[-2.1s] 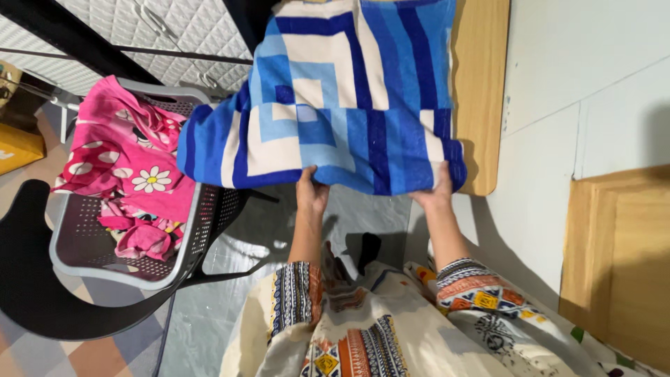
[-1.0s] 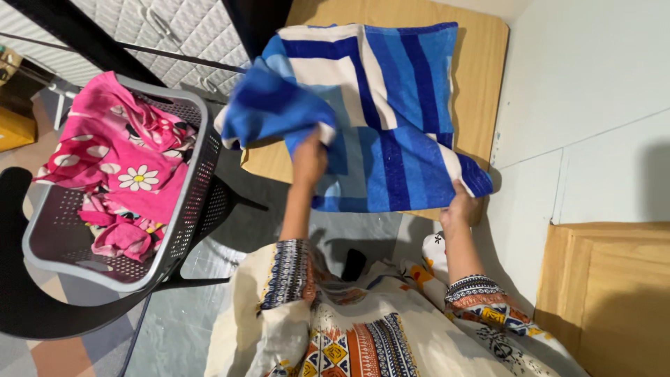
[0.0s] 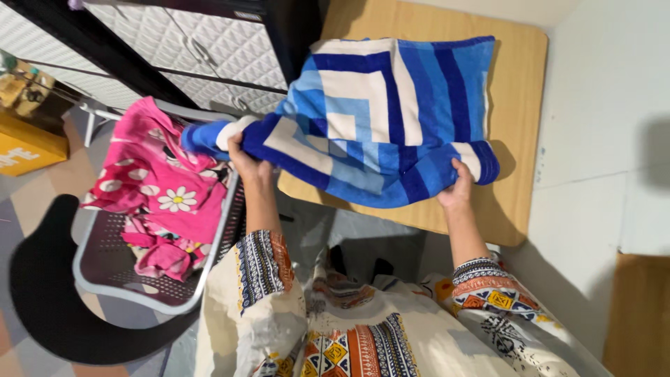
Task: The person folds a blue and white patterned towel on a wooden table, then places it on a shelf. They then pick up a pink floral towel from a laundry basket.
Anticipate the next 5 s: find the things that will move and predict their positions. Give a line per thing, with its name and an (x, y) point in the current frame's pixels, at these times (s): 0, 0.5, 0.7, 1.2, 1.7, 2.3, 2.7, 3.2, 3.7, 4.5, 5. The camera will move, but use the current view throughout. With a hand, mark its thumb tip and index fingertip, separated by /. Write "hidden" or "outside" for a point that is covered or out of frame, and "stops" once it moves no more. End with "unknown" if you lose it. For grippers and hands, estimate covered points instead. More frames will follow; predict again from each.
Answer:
blue and white patterned towel: (366, 131) (378, 119) (380, 130) (365, 126) (378, 133) (396, 126) (396, 115) (415, 115) (426, 106) (434, 78) (410, 76)
left hand: (238, 133)/(249, 122) (277, 174)/(284, 149) (305, 188)/(303, 185) (281, 169)/(279, 164) (334, 201)/(322, 196) (382, 209)/(380, 188) (407, 184)/(400, 167) (429, 101)/(425, 88) (427, 42)/outside (405, 8)/outside (400, 129)/(388, 109)
right hand: (455, 160)/(449, 154) (526, 121)/(516, 105) (489, 137)/(494, 139) (409, 171)/(433, 138) (431, 156)/(438, 124) (442, 161)/(461, 133) (458, 140)/(471, 112) (507, 115)/(532, 103) (520, 92)/(546, 71) (530, 62)/(557, 38) (471, 127)/(486, 109)

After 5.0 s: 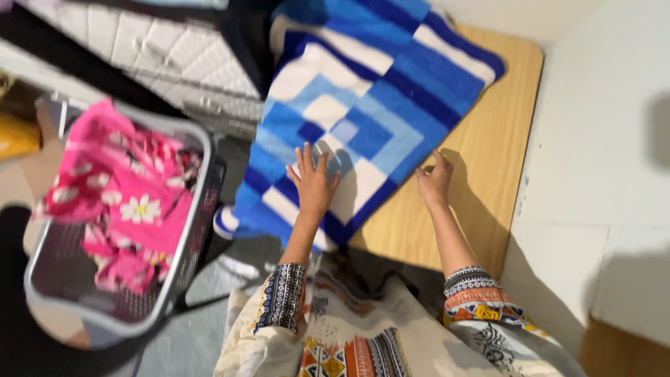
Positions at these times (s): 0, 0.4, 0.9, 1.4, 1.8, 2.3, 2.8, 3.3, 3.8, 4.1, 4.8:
blue and white patterned towel: (348, 120) (332, 145) (339, 149) (326, 160) (331, 152) (322, 157) (331, 172) (388, 190) (400, 196) (404, 198) (418, 154)
left hand: (338, 175)/(325, 154) (310, 249)/(291, 234) (288, 262)/(272, 248) (235, 234)/(265, 222) (253, 222)/(274, 217) (212, 216)/(222, 205) (192, 218)/(215, 196) (281, 263)/(293, 249) (303, 282)/(306, 269) (289, 291)/(299, 275) (303, 187)/(277, 187)
right hand: (419, 170)/(436, 152) (371, 230)/(372, 224) (325, 239)/(331, 238) (323, 236)/(316, 233) (323, 226)/(313, 225) (328, 223)/(317, 223) (388, 216)/(374, 209) (496, 243)/(488, 234) (475, 275)/(466, 263) (476, 289)/(467, 283) (547, 225)/(526, 213)

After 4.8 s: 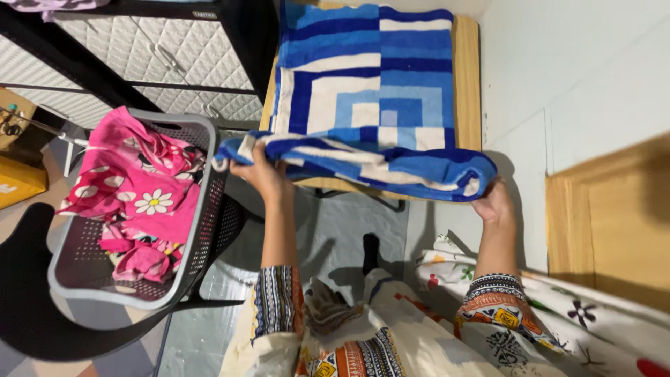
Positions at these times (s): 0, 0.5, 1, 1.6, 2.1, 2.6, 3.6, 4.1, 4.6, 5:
blue and white patterned towel: (364, 110) (371, 86) (371, 105) (376, 98) (380, 95) (375, 89) (383, 82) (386, 93) (395, 88) (393, 71)
left hand: (258, 142)/(236, 148) (293, 117)/(280, 104) (293, 165)/(266, 160) (276, 113)/(274, 109) (296, 96)/(294, 66) (302, 106)/(300, 93) (290, 66)/(282, 59) (307, 36)/(294, 33) outside outside
right hand: (492, 169)/(473, 162) (453, 132)/(460, 132) (455, 155)/(460, 150) (428, 117)/(431, 106) (436, 121)/(444, 96) (447, 113)/(453, 103) (420, 99)/(431, 89) (449, 27)/(448, 19) (468, 14)/outside (470, 8)/outside

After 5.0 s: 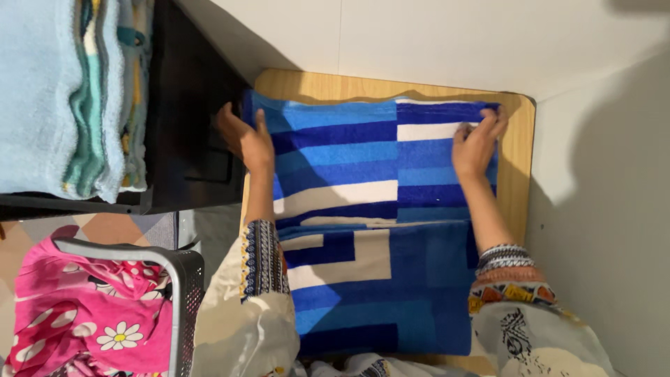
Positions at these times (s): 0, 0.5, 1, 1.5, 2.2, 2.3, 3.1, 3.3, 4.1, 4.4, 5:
blue and white patterned towel: (377, 225) (369, 217) (365, 214) (369, 240) (355, 264) (353, 272) (365, 311) (362, 273) (358, 269) (360, 260) (372, 256)
left hand: (258, 109)/(232, 101) (325, 160)/(307, 134) (252, 270)/(231, 252) (263, 308)/(250, 299) (268, 354)/(266, 338) (270, 360)/(259, 346) (206, 295)/(184, 289) (225, 240)/(204, 232) (232, 236)/(225, 227) (236, 226)/(226, 222) (262, 231)/(258, 227)
right hand: (465, 127)/(482, 114) (414, 157)/(427, 129) (471, 252)/(487, 244) (490, 291)/(495, 292) (458, 335)/(457, 321) (459, 336)/(460, 325) (506, 245)/(536, 243) (471, 200)/(502, 188) (466, 219)/(477, 216) (471, 220)/(483, 215) (473, 216)/(473, 202)

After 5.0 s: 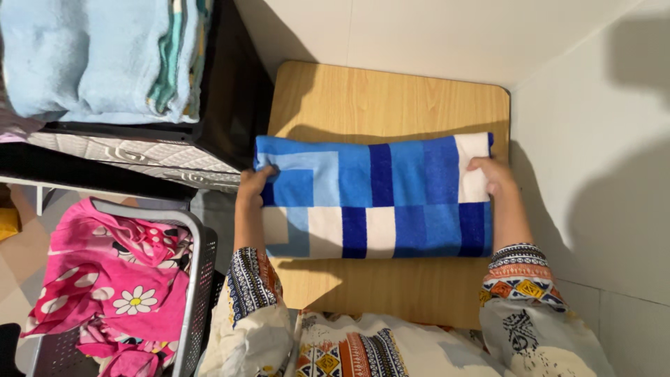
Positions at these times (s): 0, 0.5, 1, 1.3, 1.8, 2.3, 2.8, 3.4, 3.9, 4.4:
blue and white patterned towel: (375, 199) (377, 147) (366, 155) (364, 158) (365, 160) (366, 156) (359, 164) (385, 171) (399, 181) (392, 182)
left hand: (275, 169)/(270, 168) (245, 160)/(243, 159) (318, 190)/(317, 157) (286, 183)/(290, 165) (290, 199)/(290, 183) (269, 189)/(267, 191) (264, 182)/(264, 172) (430, 204)/(413, 177) (421, 203)/(428, 180) (406, 205)/(415, 184)
right hand: (469, 165)/(469, 154) (514, 152)/(513, 150) (414, 180)/(420, 142) (440, 179)/(434, 152) (463, 171)/(462, 158) (359, 147)/(367, 130) (328, 184)/(343, 161) (443, 167)/(417, 165) (440, 185)/(459, 160) (420, 177)/(452, 166)

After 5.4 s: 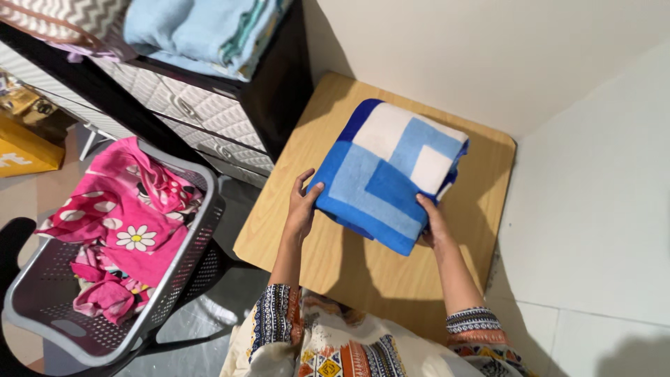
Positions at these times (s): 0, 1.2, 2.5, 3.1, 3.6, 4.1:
blue and white patterned towel: (389, 174) outside outside (212, 26) (212, 26) hidden
pink floral towel: (126, 223) (126, 223) (126, 223) (126, 223) (126, 223) (171, 257)
left hand: (321, 185)/(313, 171) outside outside (123, 171)/(95, 148) (113, 303)/(93, 296) (134, 326)/(128, 320)
right hand: (420, 197)/(419, 191) outside outside (187, 145)/(179, 119) (176, 238)/(169, 231) (176, 262)/(175, 259)

